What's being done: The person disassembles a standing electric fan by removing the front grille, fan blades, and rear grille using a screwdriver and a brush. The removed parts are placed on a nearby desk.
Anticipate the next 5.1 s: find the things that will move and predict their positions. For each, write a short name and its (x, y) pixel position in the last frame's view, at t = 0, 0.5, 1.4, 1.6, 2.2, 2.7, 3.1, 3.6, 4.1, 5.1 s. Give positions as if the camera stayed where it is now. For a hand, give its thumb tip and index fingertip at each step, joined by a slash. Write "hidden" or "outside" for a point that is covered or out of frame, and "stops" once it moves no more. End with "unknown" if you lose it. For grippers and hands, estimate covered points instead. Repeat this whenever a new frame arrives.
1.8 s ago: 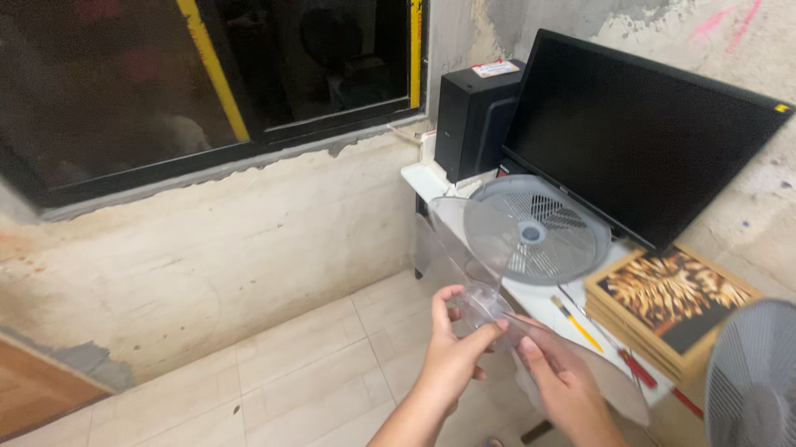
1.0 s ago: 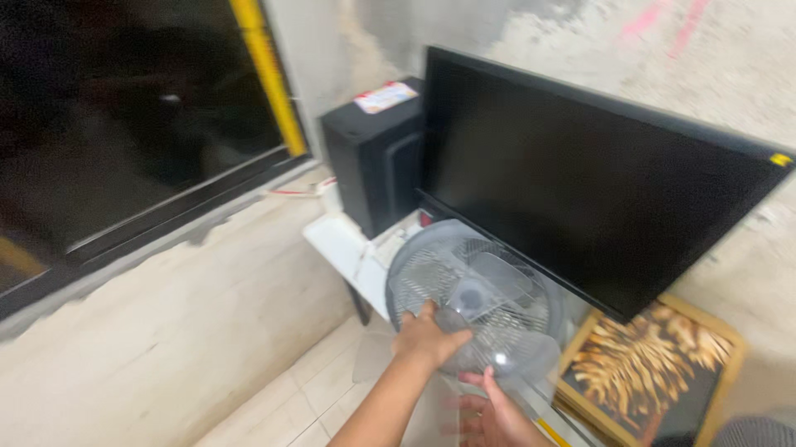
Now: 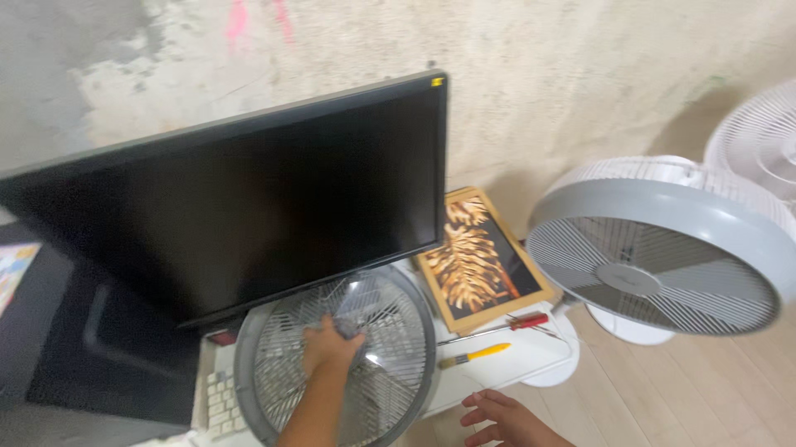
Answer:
left hand: (364, 337)/(324, 315) (379, 338)/(342, 319) outside outside outside/(795, 156) outside outside outside/(794, 163) outside/(794, 165) outside
right hand: (478, 398)/(468, 407) (597, 404)/(577, 408) outside outside outside outside outside stops

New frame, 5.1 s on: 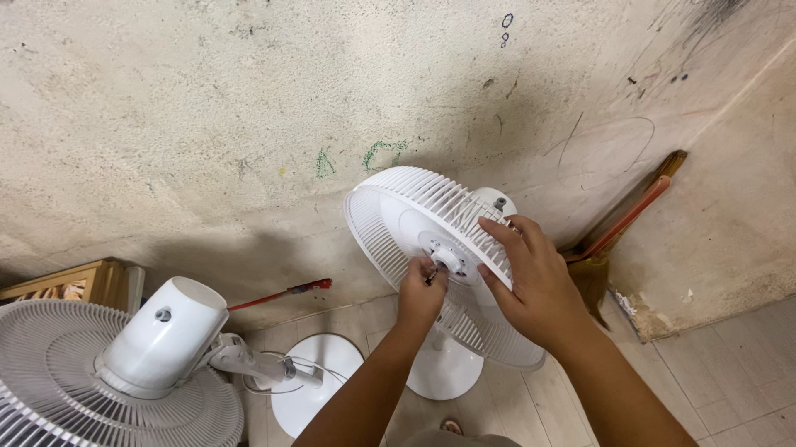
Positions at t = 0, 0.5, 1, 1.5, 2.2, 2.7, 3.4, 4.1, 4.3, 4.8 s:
left hand: (446, 267)/(437, 261) (408, 254)/(424, 254) (432, 264)/(454, 283) (454, 271)/(435, 256) (458, 276)/(432, 250) (457, 279)/(426, 270) (447, 266)/(415, 251) (458, 278)/(414, 251) (460, 278)/(429, 247) (460, 281)/(415, 247)

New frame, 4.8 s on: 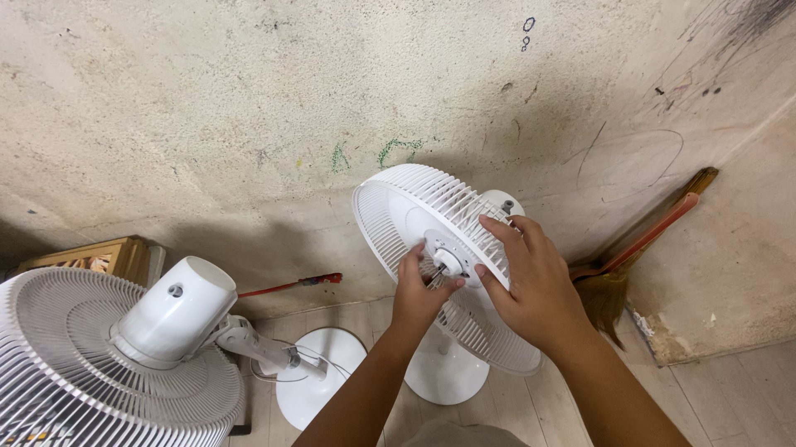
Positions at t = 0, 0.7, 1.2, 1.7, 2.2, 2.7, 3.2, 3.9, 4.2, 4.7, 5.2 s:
white plastic lock nut: (446, 262) (448, 262) (444, 261) (445, 262) (446, 263) (447, 267) (452, 267) (449, 270) (449, 267) (442, 277) (408, 302)
left hand: (464, 282)/(422, 245) (461, 281)/(422, 250) (452, 267)/(439, 267) (424, 256)/(435, 276) (454, 270)/(434, 256) (424, 258)/(452, 281) (462, 272)/(436, 251) (425, 260)/(461, 284) (456, 268)/(425, 249) (425, 262)/(442, 274) (395, 281)/(418, 293)
right hand: (480, 268)/(487, 219) (481, 269)/(489, 218) (481, 270)/(488, 219) (481, 269)/(487, 217) (483, 271)/(489, 218) (486, 271)/(491, 218) (486, 270)/(492, 218) (487, 273)/(492, 219) (485, 271)/(491, 218) (488, 272)/(494, 218) (469, 282)/(492, 215)

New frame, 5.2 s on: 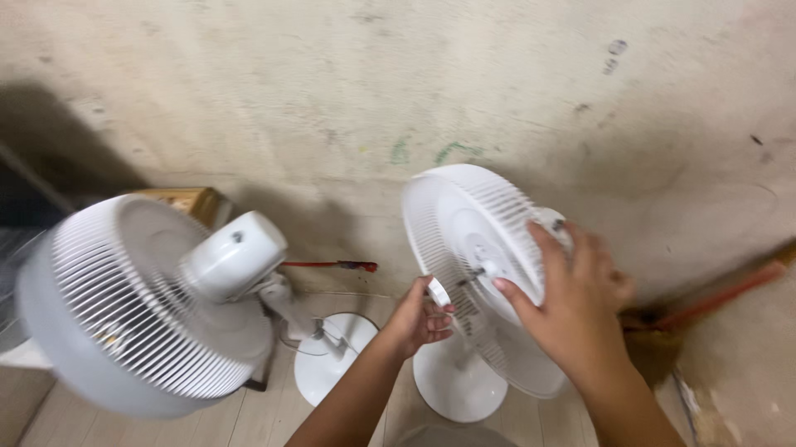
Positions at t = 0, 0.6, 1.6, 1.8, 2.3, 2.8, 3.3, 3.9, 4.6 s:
white plastic lock nut: (438, 292) (140, 367) outside outside outside outside outside outside outside
left hand: (429, 276)/(448, 293) (58, 378)/(137, 366) outside outside outside outside outside outside outside
right hand: (500, 285)/(536, 227) (69, 428)/(64, 364) outside outside outside outside outside outside outside

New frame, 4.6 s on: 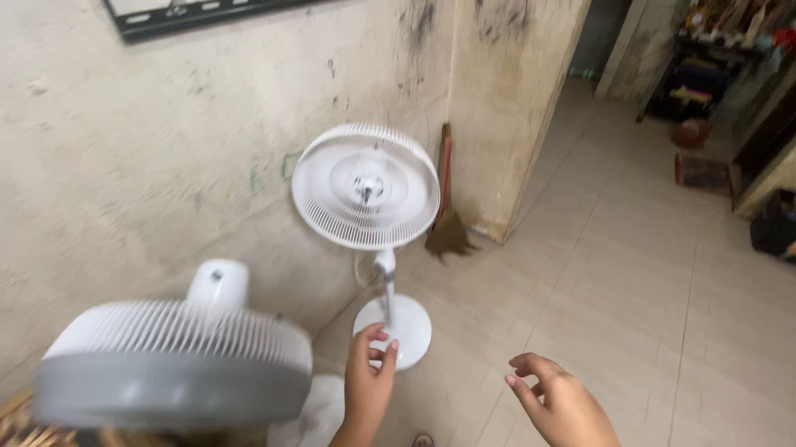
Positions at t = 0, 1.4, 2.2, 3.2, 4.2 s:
white rear fan grille: (367, 187) (362, 188) (361, 202) (342, 190) outside
left hand: (398, 344)/(386, 326) (372, 180)/(332, 183) (360, 203)/(359, 209) (362, 185)/(351, 186) outside
right hand: (507, 376)/(515, 364) (403, 173)/(386, 137) (405, 174)/(387, 147) (407, 156)/(393, 127) (311, 360)/(250, 352)

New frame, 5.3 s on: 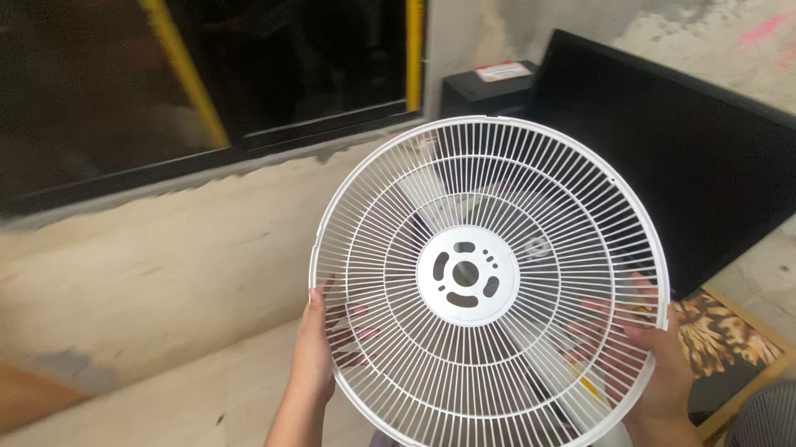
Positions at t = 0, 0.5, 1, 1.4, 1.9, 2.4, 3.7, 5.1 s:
white rear fan grille: (468, 274) (473, 223) (484, 239) (502, 202) (515, 155) (491, 207) (503, 236) (508, 245)
left hand: (311, 287)/(334, 278) (386, 199)/(401, 220) (430, 204)/(435, 218) (432, 177)/(445, 189) (441, 142)/(465, 159) (435, 180)/(456, 187) (463, 216)/(462, 212) (526, 371)/(535, 339)
right hand: (636, 328)/(630, 284) (580, 316)/(590, 301) (554, 341)/(563, 338) (566, 335)/(604, 326) (589, 294)/(619, 275) (596, 299)/(590, 295) (570, 302)/(578, 306) outside

